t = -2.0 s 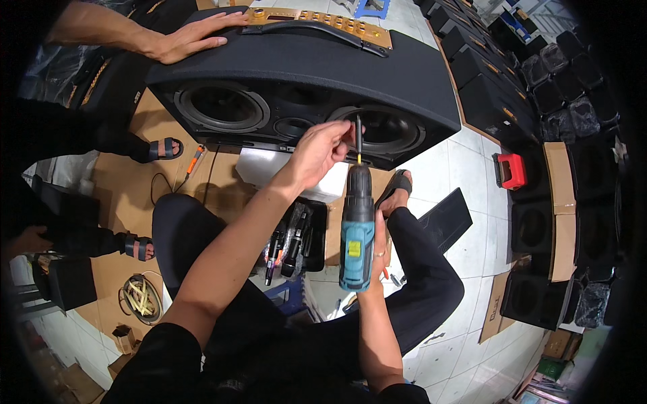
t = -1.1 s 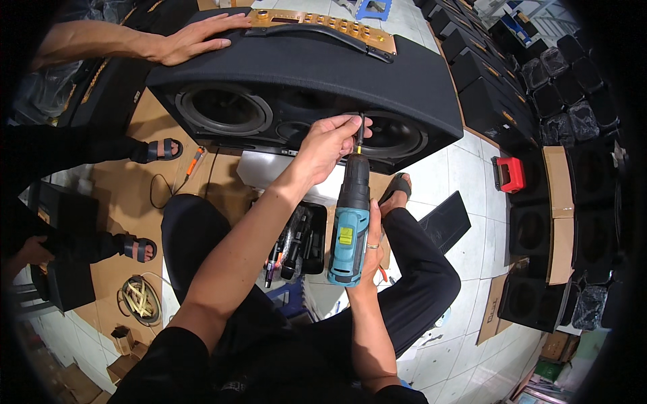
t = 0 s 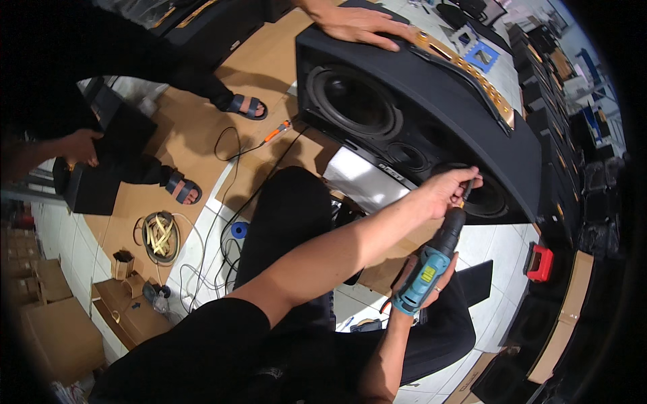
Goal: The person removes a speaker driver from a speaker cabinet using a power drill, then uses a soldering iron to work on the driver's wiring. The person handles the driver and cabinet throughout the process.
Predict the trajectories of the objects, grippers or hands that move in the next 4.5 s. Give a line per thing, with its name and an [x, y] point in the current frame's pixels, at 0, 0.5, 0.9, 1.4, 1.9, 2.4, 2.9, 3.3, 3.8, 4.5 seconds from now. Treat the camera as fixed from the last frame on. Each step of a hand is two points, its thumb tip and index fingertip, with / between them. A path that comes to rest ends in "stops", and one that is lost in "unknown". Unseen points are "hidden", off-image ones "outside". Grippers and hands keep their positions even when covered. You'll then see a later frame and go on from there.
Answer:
teal cordless drill: [431, 263] [455, 287] [470, 287] [464, 282] [460, 280] [459, 283] [457, 298] [451, 294] [437, 276] [433, 270]
left hand: [476, 169]/[478, 178] [464, 181]/[469, 188] [499, 215]/[499, 220] [498, 208]/[500, 213] [498, 206]/[498, 210] [501, 203]/[500, 210] [503, 205]/[498, 209] [485, 208]/[485, 216] [456, 211]/[458, 217] [458, 207]/[460, 212]
right hand: [416, 257]/[457, 255] [434, 282]/[471, 278] [446, 279]/[480, 281] [444, 273]/[479, 272] [442, 271]/[478, 272] [444, 278]/[475, 276] [436, 292]/[470, 291] [433, 290]/[464, 288] [423, 280]/[451, 269] [422, 272]/[450, 261]

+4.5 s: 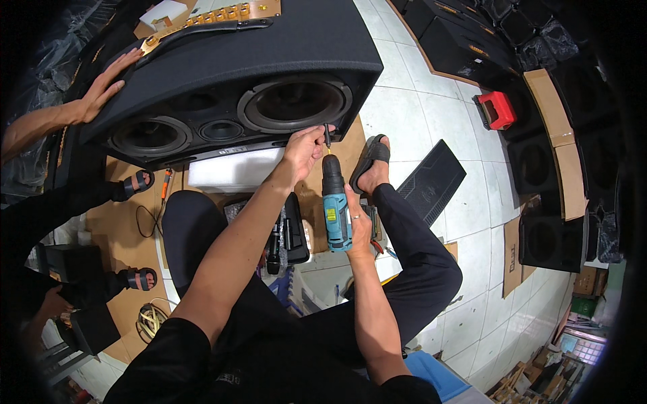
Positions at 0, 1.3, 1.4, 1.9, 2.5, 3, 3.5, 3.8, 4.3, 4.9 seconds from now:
teal cordless drill: [336, 205] [521, 318] [518, 324] [447, 302] [364, 224] [334, 224] [327, 237] stops
left hand: [322, 127]/[332, 128] [329, 143]/[334, 148] [333, 162]/[337, 167] [338, 238]/[338, 234] [315, 251]/[320, 242] [267, 282]/[274, 270] [265, 175]/[260, 152] [260, 141]/[239, 111] [279, 138]/[247, 110] [268, 135]/[241, 114]
right hand: [336, 213]/[350, 183] [537, 312]/[535, 289] [539, 321]/[539, 308] [439, 294]/[461, 294] [357, 244]/[377, 215] [324, 242]/[338, 219] [397, 336]/[399, 327] [330, 304]/[325, 291] [307, 275]/[297, 254] [332, 125]/[345, 120]

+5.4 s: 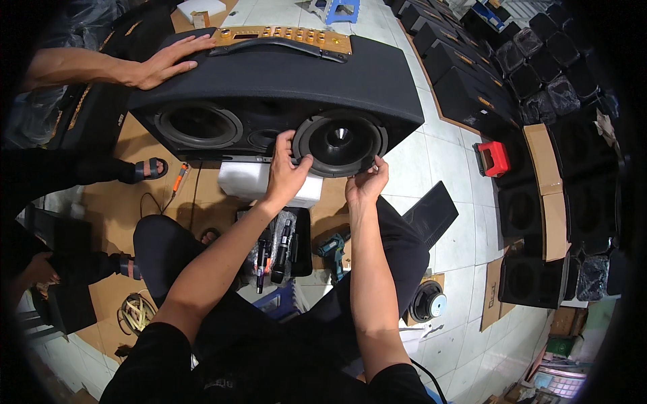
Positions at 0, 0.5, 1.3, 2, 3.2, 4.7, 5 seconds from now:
round black speaker driver: [340, 140] [339, 185] [319, 232] [302, 239] [296, 199] [293, 201] [290, 201]
orange-handled cutting pliers: [364, 264] [364, 264] [364, 264] [364, 264] [353, 203] [355, 222] [354, 222]
left hand: [307, 158]/[294, 135] [314, 214]/[301, 196] [310, 209]/[306, 196] [279, 199]/[288, 181] [266, 249]/[295, 209] [282, 246]/[299, 209] [282, 245]/[298, 210]
right hand: [378, 157]/[370, 150] [395, 174]/[384, 180] [353, 204]/[346, 201] [426, 261]/[419, 262] [358, 225]/[341, 204] [365, 241]/[345, 225] [367, 238]/[345, 225]

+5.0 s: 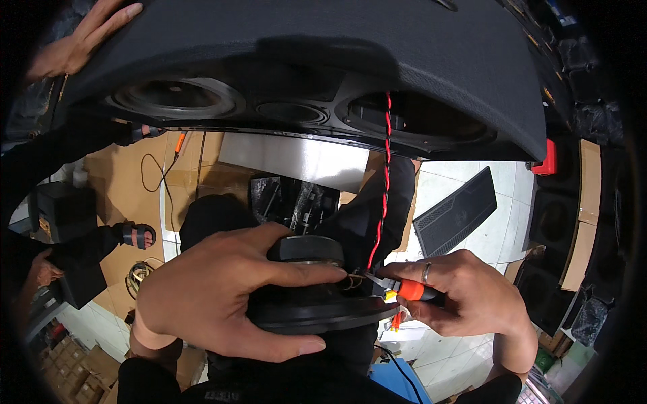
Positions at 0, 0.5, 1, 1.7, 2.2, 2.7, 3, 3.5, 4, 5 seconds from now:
round black speaker driver: [317, 291] [318, 291] [338, 305] [298, 331] [365, 326] [370, 324] [366, 327] [344, 376] [324, 381] [272, 344]
orange-handled cutting pliers: [407, 289] [403, 293] [425, 270] [406, 238] hidden hidden hidden [401, 243] stops
left hand: [299, 356]/[329, 274] [301, 350]/[328, 271] [302, 351]/[331, 263] [205, 329]/[245, 301] [332, 334]/[337, 297] [329, 323]/[336, 296] [328, 330]/[329, 301] [311, 399]/[337, 394] outside/[323, 384] [232, 347]/[239, 327]
right hand: [416, 307]/[393, 277] [415, 310]/[401, 264] [409, 280]/[407, 252] [401, 234]/[413, 230] [401, 328]/[413, 295] [403, 333]/[417, 311] [402, 337]/[416, 309] [410, 390]/[388, 307] [372, 368]/[368, 333] [319, 333]/[313, 306]

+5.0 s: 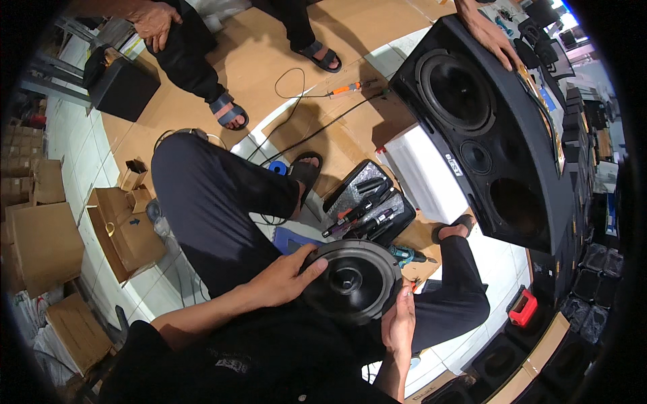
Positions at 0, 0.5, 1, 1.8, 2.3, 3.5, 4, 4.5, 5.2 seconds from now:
round black speaker driver: [350, 281] [346, 236] [349, 155] [332, 155] [326, 154] stops
left hand: [325, 260]/[318, 250] [300, 207]/[308, 218] [317, 111]/[327, 130] [304, 123]/[310, 143] [296, 138]/[297, 148] [311, 156]/[301, 148] [313, 149]/[309, 146] [305, 137]/[306, 145] [290, 141]/[300, 152]
right hand: [409, 287]/[397, 270] [403, 231]/[389, 226] [401, 154]/[388, 151] [369, 148]/[358, 147] [358, 150]/[349, 154] [340, 163]/[348, 158] [345, 158]/[349, 157] [356, 151]/[350, 154] [354, 152]/[350, 153]

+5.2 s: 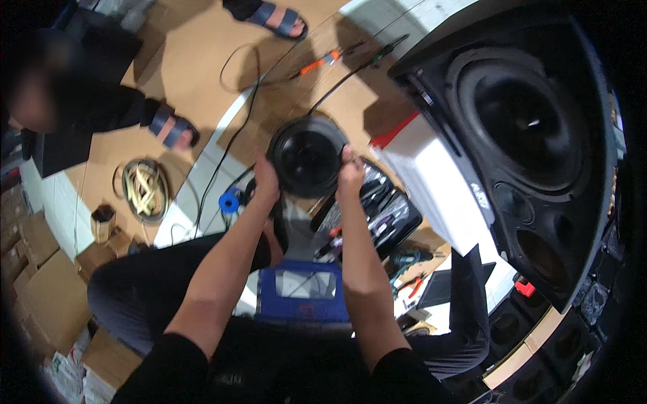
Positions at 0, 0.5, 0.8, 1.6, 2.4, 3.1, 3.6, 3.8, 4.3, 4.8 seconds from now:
round black speaker driver: [307, 157] [316, 169] [311, 172] [308, 176] [307, 176] [307, 175] [308, 177] [308, 176] [305, 169] [306, 170]
left hand: [261, 144]/[277, 149] [277, 138]/[277, 141] [282, 139]/[286, 145] [290, 174]/[277, 160] [288, 174]/[271, 159] [289, 172]/[276, 156] [290, 173]/[278, 160] [288, 171]/[275, 158] [280, 173]/[266, 165] [284, 165]/[274, 150]
right hand: [345, 150]/[340, 149] [361, 158]/[361, 157] [350, 164]/[338, 162] [325, 178]/[338, 170] [324, 178]/[343, 168] [322, 179]/[339, 168] [323, 180]/[338, 169] [326, 179]/[340, 170] [328, 157]/[340, 147] [324, 172]/[340, 161]

